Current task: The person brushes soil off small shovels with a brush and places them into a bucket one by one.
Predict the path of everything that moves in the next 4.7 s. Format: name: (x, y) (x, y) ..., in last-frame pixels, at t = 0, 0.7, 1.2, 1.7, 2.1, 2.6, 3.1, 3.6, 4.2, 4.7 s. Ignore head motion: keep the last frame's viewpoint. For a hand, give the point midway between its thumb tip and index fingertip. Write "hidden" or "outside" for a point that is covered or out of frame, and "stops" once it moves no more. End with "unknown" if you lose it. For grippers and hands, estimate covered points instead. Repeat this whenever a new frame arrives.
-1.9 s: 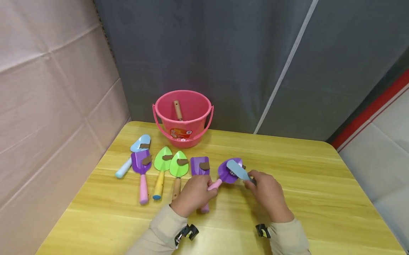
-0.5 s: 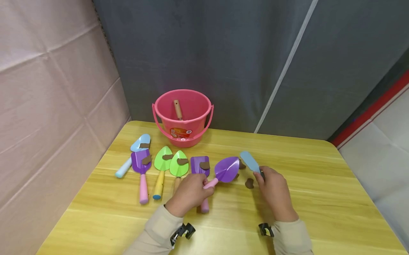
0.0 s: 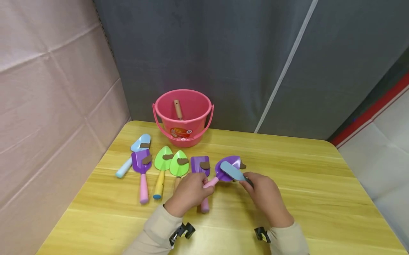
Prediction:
light blue brush: (236, 174) (260, 164) (263, 162) (254, 161) (238, 164) (237, 167) (233, 171) (236, 171) (248, 161) (233, 170)
purple pointed shovel with pink handle: (219, 178) (219, 176) (217, 171) (221, 172) (225, 175) (225, 180) (223, 185) (222, 187) (218, 182) (219, 181)
left hand: (209, 191) (208, 183) (210, 181) (214, 185) (220, 187) (218, 192) (219, 198) (216, 200) (214, 196) (215, 196)
right hand: (242, 180) (265, 170) (268, 169) (259, 171) (243, 174) (243, 177) (240, 179) (244, 178) (256, 169) (241, 177)

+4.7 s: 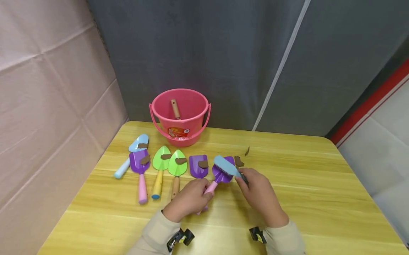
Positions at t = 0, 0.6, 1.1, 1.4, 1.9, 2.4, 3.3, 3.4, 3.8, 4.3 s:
light blue brush: (231, 169) (241, 163) (240, 163) (235, 163) (246, 162) (232, 167) (246, 160) (247, 159) (231, 167) hidden
right hand: (239, 176) (246, 173) (246, 171) (242, 172) (249, 171) (239, 176) (250, 169) (251, 168) (238, 173) unknown

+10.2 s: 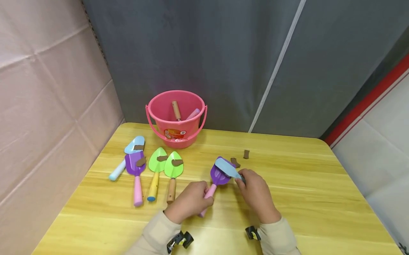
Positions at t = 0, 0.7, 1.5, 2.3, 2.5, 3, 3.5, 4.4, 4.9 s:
light blue brush: (230, 170) (238, 161) (229, 169) (239, 164) (228, 175) (231, 169) (240, 163) (230, 168) (240, 162)
right hand: (237, 179) (243, 172) (236, 179) (243, 175) (237, 182) (238, 179) (244, 173) (237, 178) (246, 172)

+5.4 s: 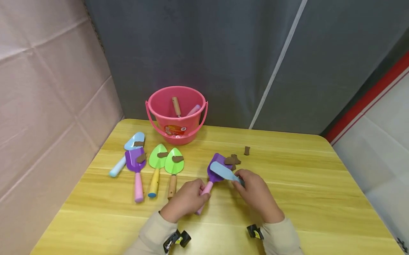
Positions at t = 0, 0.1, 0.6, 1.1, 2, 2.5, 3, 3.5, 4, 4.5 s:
light blue brush: (227, 174) (231, 168) (229, 169) (228, 171) (230, 168) (247, 159) (241, 159) (221, 170) (234, 163) (230, 163)
left hand: (207, 198) (208, 199) (207, 198) (208, 197) (207, 200) (203, 189) (206, 186) (210, 194) stops
right hand: (236, 180) (239, 177) (237, 178) (236, 179) (238, 178) (254, 169) (247, 170) (229, 179) (241, 173) (238, 173)

